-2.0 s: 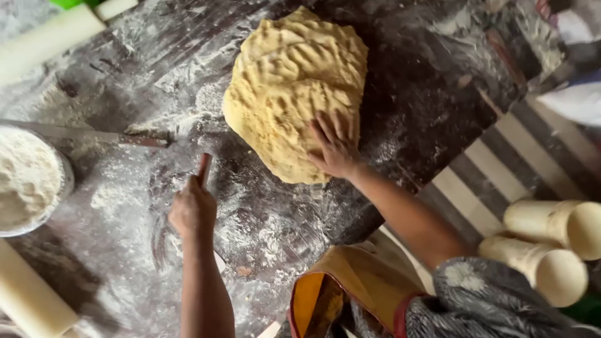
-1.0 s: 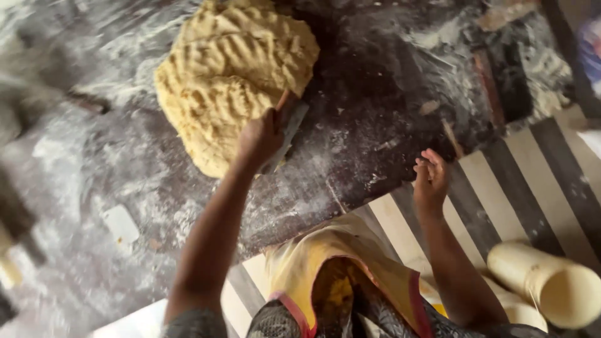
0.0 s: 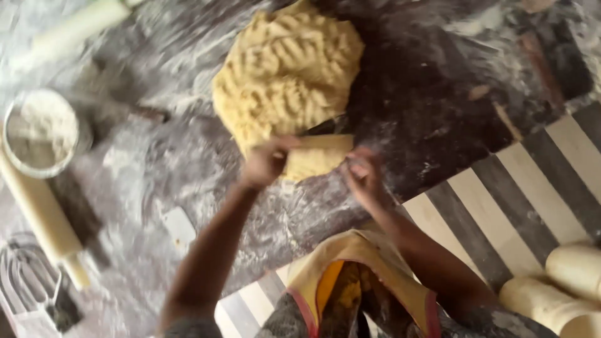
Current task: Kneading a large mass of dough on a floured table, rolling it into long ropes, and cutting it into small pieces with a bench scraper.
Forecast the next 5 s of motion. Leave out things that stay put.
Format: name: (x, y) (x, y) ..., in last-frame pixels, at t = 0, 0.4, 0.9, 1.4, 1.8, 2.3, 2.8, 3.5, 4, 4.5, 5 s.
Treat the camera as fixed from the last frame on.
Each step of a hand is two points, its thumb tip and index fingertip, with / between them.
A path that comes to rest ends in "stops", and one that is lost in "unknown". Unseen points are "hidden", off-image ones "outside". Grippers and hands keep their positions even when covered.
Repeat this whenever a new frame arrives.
metal bench scraper with wooden handle: (316, 148) (268, 151) (252, 211) (247, 194) (301, 137) (309, 129) (270, 78) stops
smaller piece of yellow dough: (315, 165) (298, 157) (296, 200) (308, 200) (317, 202) (317, 202) (334, 187) (468, 170) (487, 118) (475, 96) (457, 110)
left hand: (281, 145)/(282, 138) (262, 157)/(265, 147) (247, 221)/(255, 206) (237, 195)/(251, 186) (312, 153)/(305, 133) (315, 135)/(321, 132) (304, 197)/(302, 170) (414, 169)/(394, 148) (458, 146)/(440, 125) (457, 127)/(443, 98) (380, 141)/(360, 128)
right hand: (345, 165)/(355, 150) (291, 173)/(293, 136) (330, 209)/(330, 193) (364, 188)/(378, 170) (370, 194)/(383, 179) (364, 200)/(372, 185) (338, 212)/(325, 184) (425, 179)/(419, 152) (462, 148)/(463, 120) (458, 123)/(453, 98) (490, 100)/(513, 66)

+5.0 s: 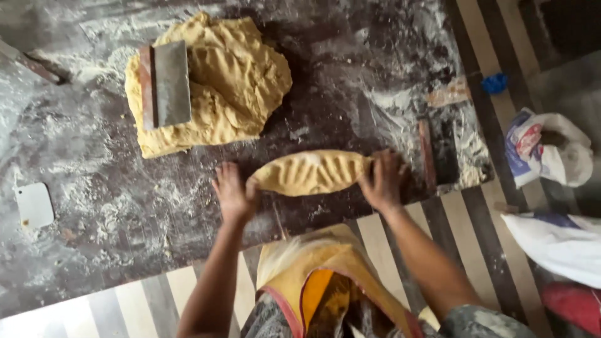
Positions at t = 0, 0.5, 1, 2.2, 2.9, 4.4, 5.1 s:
smaller piece of yellow dough: (310, 173) (326, 167) (323, 158) (325, 184) (323, 176) (322, 170) (321, 149)
left hand: (255, 179)/(239, 161) (298, 194)/(303, 167) (333, 183)/(316, 156) (300, 163)/(299, 149) (311, 158)/(304, 143) (308, 202)/(312, 184) (316, 141)/(310, 122)
right hand: (361, 172)/(381, 149) (353, 172)/(351, 157) (318, 181)/(324, 155) (333, 172)/(331, 156) (319, 157)/(319, 137) (331, 208)/(334, 189) (328, 141)/(331, 121)

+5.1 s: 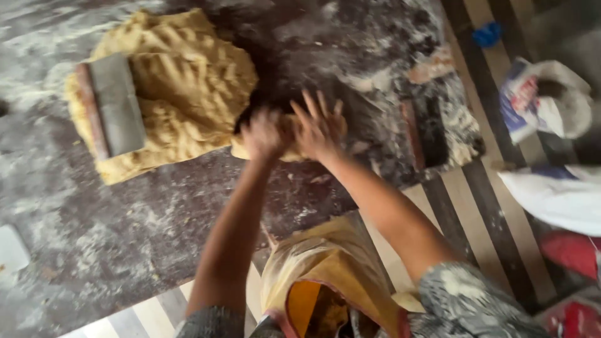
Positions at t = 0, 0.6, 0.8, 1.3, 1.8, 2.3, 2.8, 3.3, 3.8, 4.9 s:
smaller piece of yellow dough: (289, 137) (284, 191) (293, 195) (312, 186) (334, 201) (329, 194) (325, 187) (317, 209) (308, 179) (305, 183)
left hand: (285, 129)/(275, 111) (288, 228)/(282, 208) (315, 217)/(298, 192) (333, 175)/(306, 163) (342, 234)/(323, 224) (352, 199)/(324, 180) (340, 192)/(323, 168) (286, 261)/(267, 247) outside outside
right hand: (295, 128)/(294, 106) (364, 185)/(369, 168) (397, 155)/(410, 134) (374, 140)/(389, 109) (347, 114)/(336, 114) (355, 208)/(341, 182) (356, 185)/(342, 173) (333, 234)/(320, 211) (288, 187)/(292, 162) (306, 195)/(313, 175)

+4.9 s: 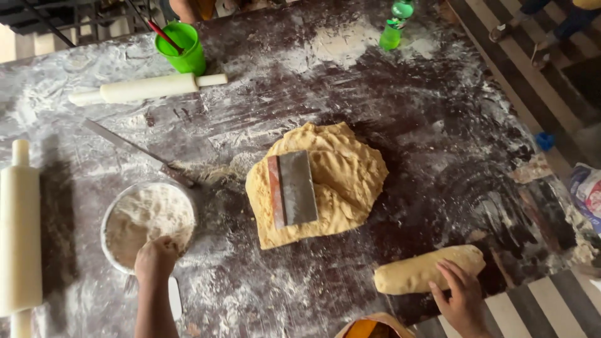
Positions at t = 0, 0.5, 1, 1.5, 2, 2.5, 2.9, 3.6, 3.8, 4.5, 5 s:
smaller piece of yellow dough: (429, 269) (421, 264) (406, 245) (405, 251) (411, 250) (422, 283) (418, 268) (438, 300) (423, 272) (438, 295) (423, 266)
round bowl of flour: (149, 227) (299, 290) stops
left hand: (169, 241)/(171, 239) outside outside outside (402, 264)/(386, 251) (431, 317)/(418, 301) (427, 257)/(396, 236) (438, 334)/(426, 305) (415, 263)/(385, 237) (467, 326)/(467, 296) (449, 271)/(419, 241)
right hand: (435, 281)/(443, 262) (415, 290)/(407, 260) (451, 233)/(446, 217) (518, 229)/(516, 216) (443, 237)/(437, 221) (466, 313)/(452, 293) (423, 261)/(418, 233) (448, 333)/(438, 313) (415, 271)/(415, 237) (480, 325)/(474, 295) (454, 257)/(446, 226)

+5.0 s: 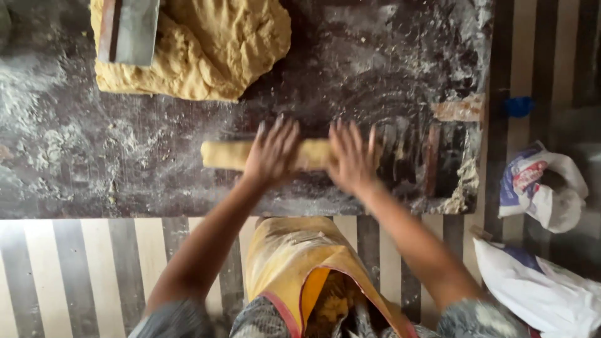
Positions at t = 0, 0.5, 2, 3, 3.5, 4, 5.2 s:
smaller piece of yellow dough: (293, 155) (280, 169) (290, 139) (272, 124) (268, 123) (261, 135) (222, 150)
left hand: (306, 165)/(296, 125) (316, 154)/(302, 123) (238, 122)/(229, 102) (178, 126)/(164, 101) (209, 131)/(173, 88) (212, 155)/(206, 127) (253, 178)/(230, 146)
right hand: (322, 157)/(333, 125) (325, 162)/(343, 130) (272, 139)/(278, 108) (191, 144)/(186, 105) (253, 131)/(259, 92) (266, 163)/(269, 132) (284, 166)/(280, 146)

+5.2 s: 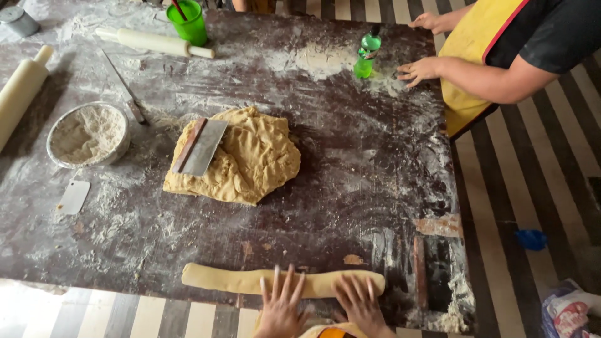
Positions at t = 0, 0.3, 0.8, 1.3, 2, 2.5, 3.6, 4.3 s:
smaller piece of yellow dough: (284, 284) (281, 245) (285, 287) (298, 265) (290, 314) (306, 285) (285, 329) (270, 318)
left hand: (314, 308)/(301, 273) (307, 219)/(289, 195) (333, 321)/(339, 291) (361, 285)/(350, 254) (257, 336)/(262, 302) (272, 256)/(261, 229) outside/(201, 330) outside/(172, 318)
right hand: (336, 306)/(335, 283) (336, 221)/(351, 196) (355, 319)/(356, 297) (370, 284)/(372, 263) (312, 334)/(314, 314) (299, 273)/(311, 248) outside outside/(222, 314)

